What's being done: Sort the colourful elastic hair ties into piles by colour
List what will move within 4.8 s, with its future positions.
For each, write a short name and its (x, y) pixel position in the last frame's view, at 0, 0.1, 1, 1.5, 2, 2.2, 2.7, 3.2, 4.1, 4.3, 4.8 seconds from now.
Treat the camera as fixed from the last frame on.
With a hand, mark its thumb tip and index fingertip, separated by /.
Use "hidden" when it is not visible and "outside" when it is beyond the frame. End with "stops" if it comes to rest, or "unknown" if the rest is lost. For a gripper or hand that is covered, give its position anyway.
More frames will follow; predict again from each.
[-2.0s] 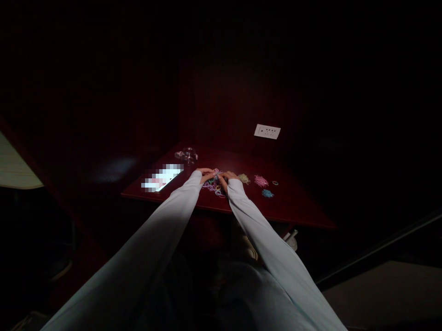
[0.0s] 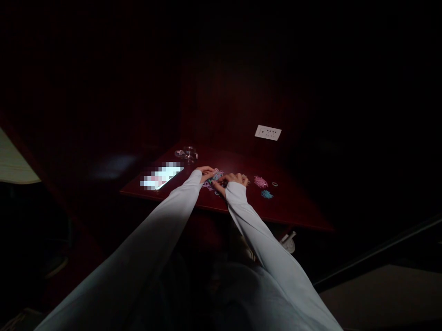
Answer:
blue hair tie: hidden hidden (222, 176) (228, 177) (269, 189) (265, 192) hidden hidden hidden hidden hidden
pink hair tie: hidden hidden hidden hidden hidden hidden hidden (224, 177) (262, 183) hidden hidden
right hand: (213, 178)/(219, 182) (210, 177)/(217, 182) (221, 176)/(218, 179) (230, 174)/(226, 179) (271, 191)/(269, 192) (273, 192)/(272, 192) (229, 180)/(229, 180) (227, 177)/(225, 178) (263, 186)/(261, 183) (235, 177)/(233, 176) (218, 174)/(217, 175)

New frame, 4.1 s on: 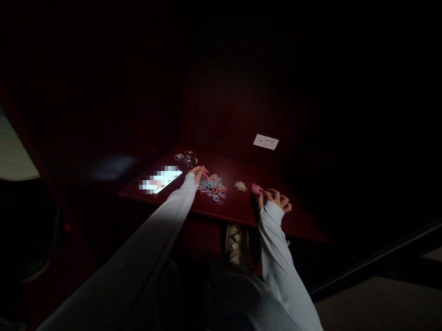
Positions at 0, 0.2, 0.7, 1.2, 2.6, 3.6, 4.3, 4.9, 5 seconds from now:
left hand: (205, 164)/(207, 173) (201, 165)/(204, 171) (205, 173)/(208, 175) (213, 183)/(211, 182) (210, 179)/(208, 181) (212, 178)/(211, 180) (215, 178)/(212, 181) stops
right hand: (260, 194)/(258, 191) (233, 184)/(231, 182) (217, 180)/(216, 181) (218, 182)/(217, 180) (221, 177)/(220, 183) stops

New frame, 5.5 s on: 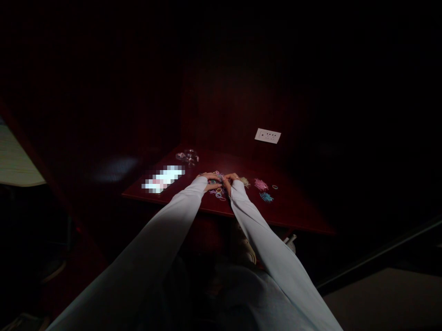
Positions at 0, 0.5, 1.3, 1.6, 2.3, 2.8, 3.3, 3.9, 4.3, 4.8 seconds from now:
left hand: (221, 186)/(221, 182) (221, 184)/(218, 185) (210, 175)/(205, 181) (211, 174)/(205, 179) (216, 180)/(216, 179) (213, 178)/(212, 179) (212, 179)/(212, 180) (212, 178)/(212, 179) (211, 176)/(212, 177) (213, 174)/(213, 176)
right hand: (221, 175)/(223, 181) (221, 174)/(222, 181) (270, 189)/(271, 196) (270, 192)/(271, 197) (276, 189)/(273, 196) (227, 177)/(226, 179) (218, 181)/(217, 179) (219, 184)/(218, 182) stops

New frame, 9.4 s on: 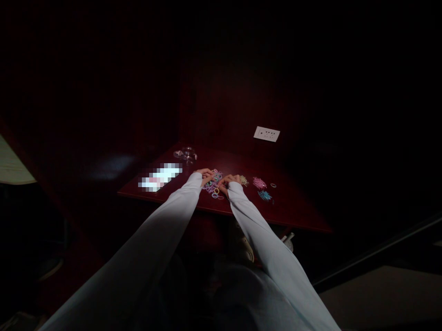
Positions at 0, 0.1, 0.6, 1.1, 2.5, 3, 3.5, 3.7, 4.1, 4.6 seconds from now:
right hand: (216, 183)/(217, 186) (215, 183)/(217, 185) (215, 185)/(216, 185) (216, 181)/(218, 183) (219, 176)/(221, 181) (227, 174)/(224, 175) (229, 173)/(224, 173) (223, 173)/(219, 175) (230, 174)/(226, 175) (218, 177)/(217, 178)

